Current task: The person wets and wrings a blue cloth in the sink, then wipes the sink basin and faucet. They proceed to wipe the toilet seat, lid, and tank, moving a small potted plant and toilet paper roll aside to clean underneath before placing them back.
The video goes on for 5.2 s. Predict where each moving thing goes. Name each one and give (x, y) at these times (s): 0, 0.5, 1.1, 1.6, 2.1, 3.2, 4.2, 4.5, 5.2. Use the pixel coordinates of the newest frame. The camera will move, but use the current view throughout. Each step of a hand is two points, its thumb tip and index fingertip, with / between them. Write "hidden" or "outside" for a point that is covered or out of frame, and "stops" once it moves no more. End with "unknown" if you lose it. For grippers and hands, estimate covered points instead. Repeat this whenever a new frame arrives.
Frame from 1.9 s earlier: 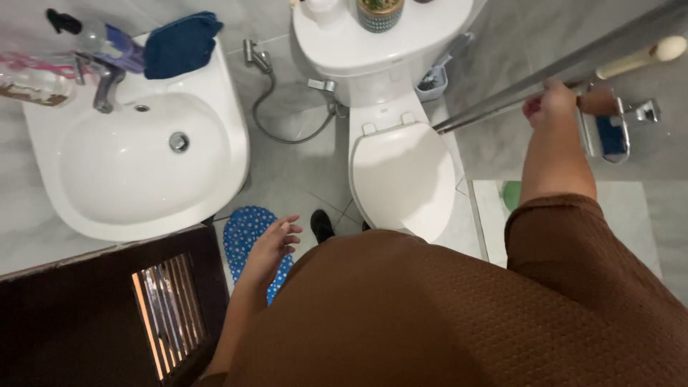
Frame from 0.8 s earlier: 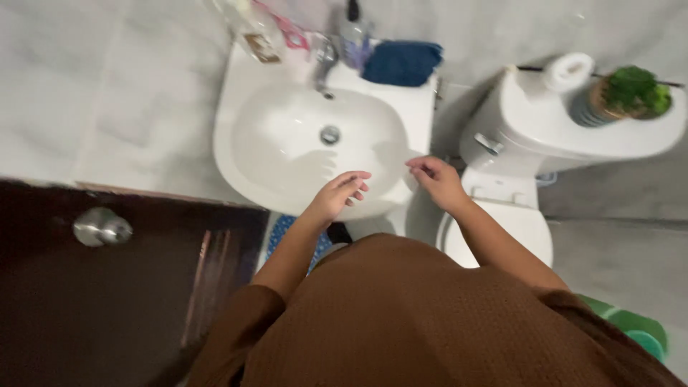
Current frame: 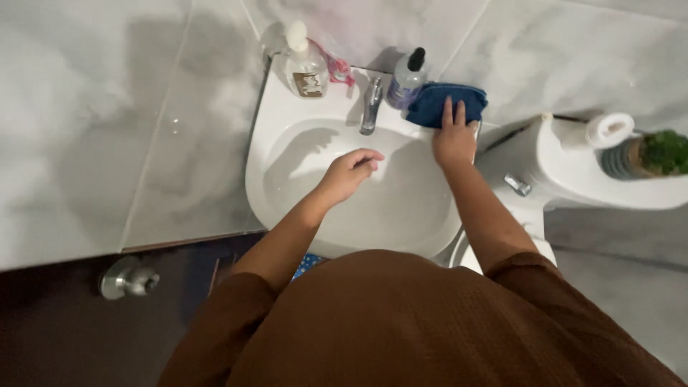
blue cloth: (445, 104) (393, 172) (361, 151) (381, 146) (374, 166) (377, 161) (364, 141) (376, 150) (390, 158)
chrome faucet lever: (375, 91) (375, 91) (371, 78) (357, 57) (387, 22) stops
left hand: (374, 167)/(381, 158) (379, 191)/(370, 179) (363, 185)/(362, 174) (363, 157)/(353, 140) (371, 147)/(371, 129) (356, 144)/(347, 154) (349, 101)/(367, 119) (366, 101)/(361, 121) (385, 145)/(380, 129)
right hand: (442, 134)/(449, 100) (411, 165)/(412, 155) (368, 83)/(377, 68) (364, 81)/(377, 58) (382, 151)/(392, 126) (394, 144)/(402, 142) (351, 132)/(356, 121) (391, 114)/(383, 129) (409, 128)/(399, 143)

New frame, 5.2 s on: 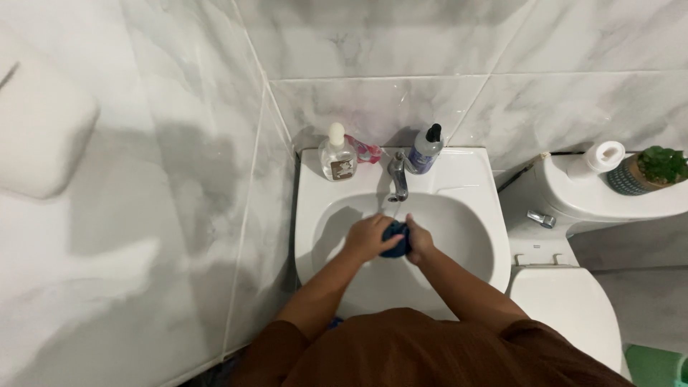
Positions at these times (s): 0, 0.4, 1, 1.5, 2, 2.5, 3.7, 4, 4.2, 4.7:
blue cloth: (396, 239) (392, 224) (377, 224) (402, 225) (387, 224) (395, 239) (373, 246) (371, 243) (363, 245) (360, 255)
chrome faucet lever: (399, 162) (399, 162) (399, 162) (399, 162) (399, 162) (399, 162) (385, 170) (359, 188) stops
left hand: (398, 235)/(391, 221) (384, 247)/(385, 235) (365, 212)/(362, 227) (390, 202)/(393, 213) (377, 194)/(389, 209) (400, 215)/(393, 216) (353, 225)/(352, 234) (372, 222)/(358, 221) (362, 225)/(354, 220) (302, 267)/(296, 259)
right hand: (411, 213)/(403, 227) (398, 229)/(417, 215) (377, 231)/(383, 223) (405, 198)/(399, 206) (380, 220)/(385, 217) (404, 201)/(399, 215) (382, 185)/(391, 184) (373, 228)/(371, 206) (375, 238)/(373, 224) (420, 218)/(426, 213)

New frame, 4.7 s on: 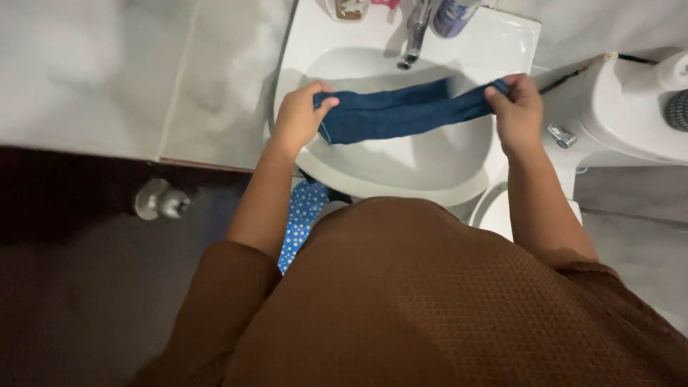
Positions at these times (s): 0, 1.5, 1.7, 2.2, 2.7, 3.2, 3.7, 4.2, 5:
blue cloth: (403, 112) (388, 170) (390, 163) (412, 148) (407, 147) (418, 139) (489, 83) (475, 124) (439, 139)
left hand: (336, 104)/(332, 94) (420, 162)/(413, 152) (401, 146)/(397, 136) (376, 137)/(365, 134) (385, 148)/(406, 116) (368, 142)/(372, 126) (461, 78)/(469, 59) (431, 107)/(428, 102) (421, 107)/(430, 123)
right hand: (487, 89)/(498, 85) (405, 181)/(398, 154) (428, 173)/(425, 163) (454, 125)/(452, 131) (423, 156)/(415, 145) (450, 133)/(445, 116) (568, 61)/(586, 55) (514, 109)/(520, 94) (434, 121)/(450, 109)

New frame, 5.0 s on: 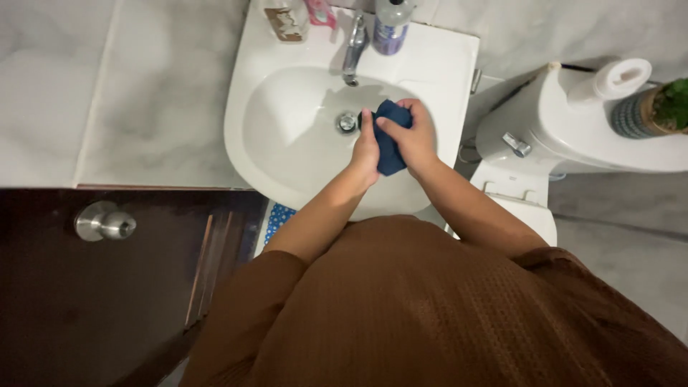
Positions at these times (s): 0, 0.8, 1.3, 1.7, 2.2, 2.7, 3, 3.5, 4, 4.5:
blue cloth: (390, 138) (362, 148) (380, 138) (360, 164) (369, 145) (370, 147) (353, 138) (362, 152) (364, 155) (352, 147)
left hand: (365, 107)/(384, 121) (387, 176)/(383, 148) (391, 166)/(384, 156) (374, 177)/(374, 158) (359, 136)/(360, 123) (358, 153)/(356, 151) (357, 160)/(354, 155) (361, 172)/(355, 149) (351, 157)/(353, 142) (361, 163)/(358, 137)
right hand: (378, 119)/(396, 106) (342, 127)/(351, 126) (372, 103)/(374, 116) (374, 167)/(344, 129) (369, 158)/(375, 142) (370, 170)/(364, 125) (379, 156)/(348, 124) (367, 150)/(364, 134) (377, 166)/(375, 156) (372, 142)/(363, 130)

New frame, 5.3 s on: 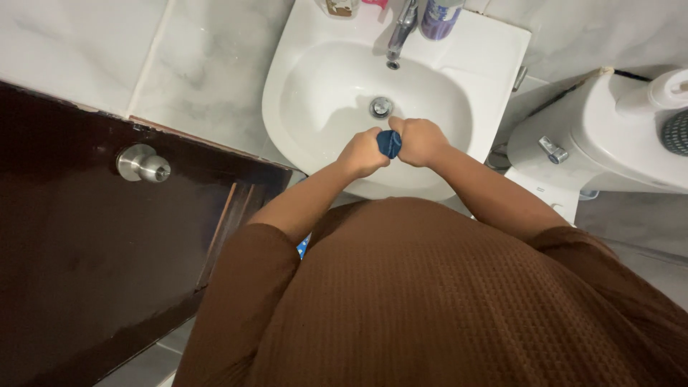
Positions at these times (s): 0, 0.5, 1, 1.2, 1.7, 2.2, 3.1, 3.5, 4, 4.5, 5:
blue cloth: (389, 143) (379, 116) (363, 151) (365, 154) (358, 148) (317, 145) (268, 149) (302, 156) (353, 152) (289, 108) (347, 107)
left hand: (384, 163)/(382, 145) (385, 148)/(373, 122) (357, 170)/(349, 139) (361, 172)/(352, 140) (363, 167)/(353, 152) (310, 154)/(304, 140) (301, 171)/(297, 146) (334, 178)/(336, 162) (378, 194)/(386, 160) (310, 140)/(313, 107) (374, 121)/(377, 96)
right hand: (402, 143)/(401, 137) (434, 130)/(433, 125) (431, 164)/(429, 158) (428, 168)/(427, 161) (361, 168)/(366, 151) (342, 139)/(351, 143) (380, 169)/(385, 173) (392, 169)/(404, 171) (395, 171)/(406, 170) (406, 170)/(410, 168) (409, 173)/(413, 168)

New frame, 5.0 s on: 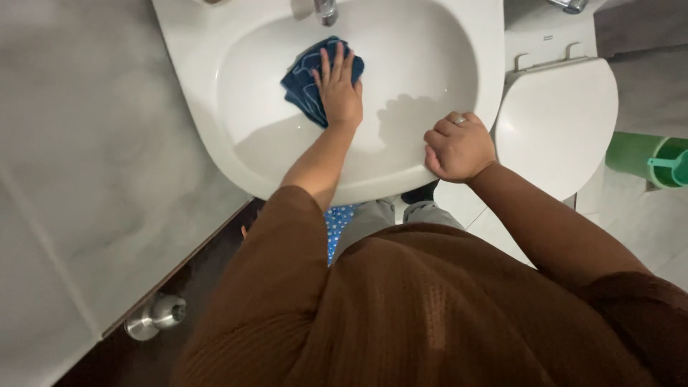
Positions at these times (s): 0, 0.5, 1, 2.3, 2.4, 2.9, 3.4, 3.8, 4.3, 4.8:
blue cloth: (320, 80) (369, 155) (215, 147) (225, 149) (244, 171) (413, 181) (480, 68) (459, 37) (453, 29) outside
left hand: (358, 82)/(352, 52) (382, 152)/(385, 140) (176, 146)/(191, 131) (246, 158)/(219, 132) (264, 184)/(248, 160) (462, 188)/(437, 153) (479, 56)/(434, 50) (373, 160)/(361, 147) (355, 157)/(352, 162) (355, 157)/(353, 165)
right hand: (431, 146)/(433, 138) (425, 148)/(436, 138) (419, 150)/(430, 142) (433, 151)/(433, 143) (424, 150)/(435, 141) (445, 147)/(443, 136) (502, 95)/(512, 63) (441, 27)/outside (435, 12)/outside outside

